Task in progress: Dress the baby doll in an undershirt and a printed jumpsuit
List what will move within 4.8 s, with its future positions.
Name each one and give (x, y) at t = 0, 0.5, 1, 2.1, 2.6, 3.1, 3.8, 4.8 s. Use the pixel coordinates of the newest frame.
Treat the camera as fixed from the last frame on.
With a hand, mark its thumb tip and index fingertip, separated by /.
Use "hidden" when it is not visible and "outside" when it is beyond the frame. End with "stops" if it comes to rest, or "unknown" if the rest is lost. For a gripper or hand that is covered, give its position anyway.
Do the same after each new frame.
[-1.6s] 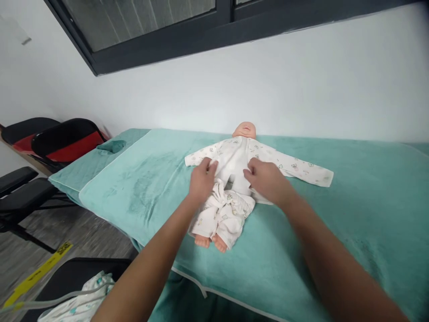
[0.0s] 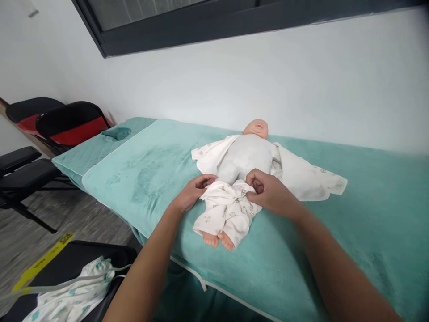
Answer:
white printed baby pants: (227, 210) (227, 208) (231, 211) (233, 212) (234, 204) (234, 200) (231, 204) (230, 199)
white printed long-sleeved baby shirt: (285, 169) (285, 169) (285, 169) (285, 169) (285, 169) (285, 169) (285, 169) (294, 175)
left hand: (214, 194)/(216, 180) (213, 187)/(213, 189) (217, 201)/(218, 196) (219, 206)/(215, 206) (221, 164)/(215, 169) (226, 161)/(225, 168) (225, 166)/(230, 168) unknown
right hand: (249, 195)/(251, 190) (252, 183)/(251, 181) (250, 185)/(254, 164) (250, 190)/(247, 168) (264, 179)/(263, 163) (266, 172)/(267, 178) (264, 185)/(259, 195) (310, 186)/(321, 186)

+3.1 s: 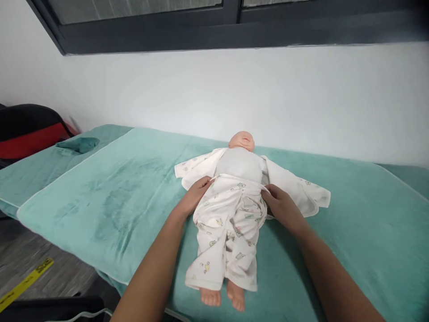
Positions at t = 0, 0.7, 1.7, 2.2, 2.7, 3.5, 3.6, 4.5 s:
white printed baby pants: (229, 228) (225, 233) (226, 231) (227, 230) (228, 229) (238, 225) (236, 225) (232, 219)
white printed long-sleeved baby shirt: (276, 178) (276, 178) (284, 190) (278, 189) (284, 177) stops
right hand: (260, 191)/(260, 197) (259, 207)/(254, 217) (302, 203)/(310, 200) (290, 210)/(290, 202) (266, 212)/(267, 204) (273, 172)/(272, 177) unknown

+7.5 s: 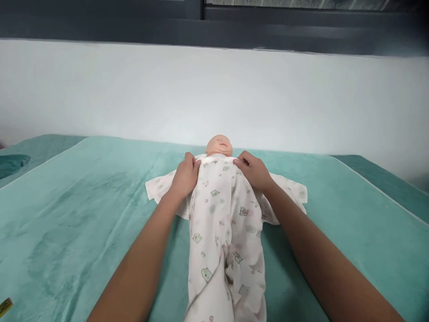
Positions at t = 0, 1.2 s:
left hand: (199, 161)/(196, 166) (202, 169)/(208, 161)
right hand: (235, 161)/(243, 167) (236, 161)/(232, 161)

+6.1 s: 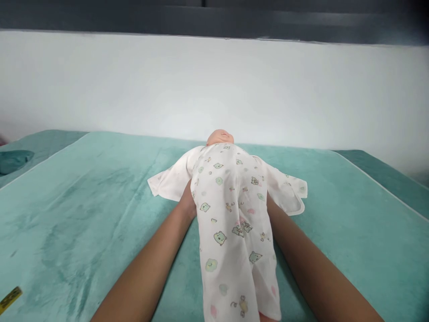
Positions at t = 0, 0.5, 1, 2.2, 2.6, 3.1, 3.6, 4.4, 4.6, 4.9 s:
white printed baby pants: hidden hidden (231, 224) (229, 248) stops
white printed long-sleeved baby shirt: (276, 186) (276, 186) (276, 186) (276, 186) (276, 186) (274, 196) (270, 188) (224, 191) (227, 193) (227, 194)

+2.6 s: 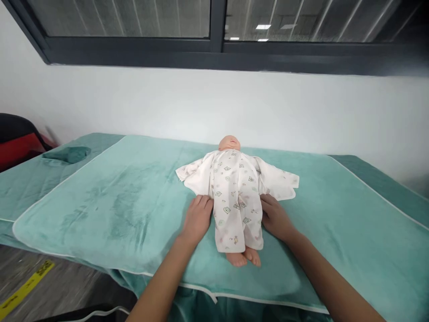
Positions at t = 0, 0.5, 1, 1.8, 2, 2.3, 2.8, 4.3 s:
white printed long-sleeved baby shirt: (268, 178) (271, 182) (266, 173) (233, 178) (235, 180) stops
left hand: (211, 207)/(215, 205) (192, 184)/(190, 182) (192, 178)/(192, 179) (216, 153)/(219, 156) (227, 147)/(232, 148) (226, 148)/(228, 145) (230, 147)/(232, 149) (233, 145)/(234, 147)
right hand: (258, 209)/(249, 208) (284, 192)/(289, 189) (271, 167)/(265, 166) (232, 154)/(240, 159) (238, 153)/(242, 158) (239, 144)/(238, 149) (237, 147)/(235, 149) (232, 151)/(229, 153)

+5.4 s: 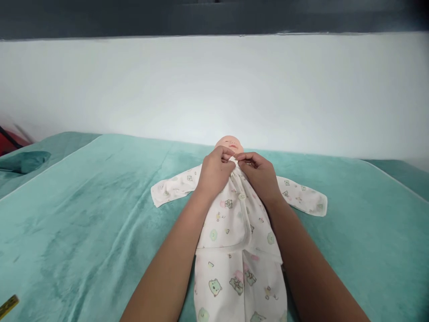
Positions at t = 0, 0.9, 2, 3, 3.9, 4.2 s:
left hand: (229, 166)/(235, 157) (228, 161)/(238, 161) (233, 158)/(233, 158) (228, 162)/(236, 162) (224, 180)/(233, 176) (228, 179)/(235, 177)
right hand: (242, 163)/(238, 160) (246, 164)/(237, 165) (235, 166)/(236, 163) (241, 168)/(238, 165) (232, 182)/(239, 178) (238, 184)/(239, 186)

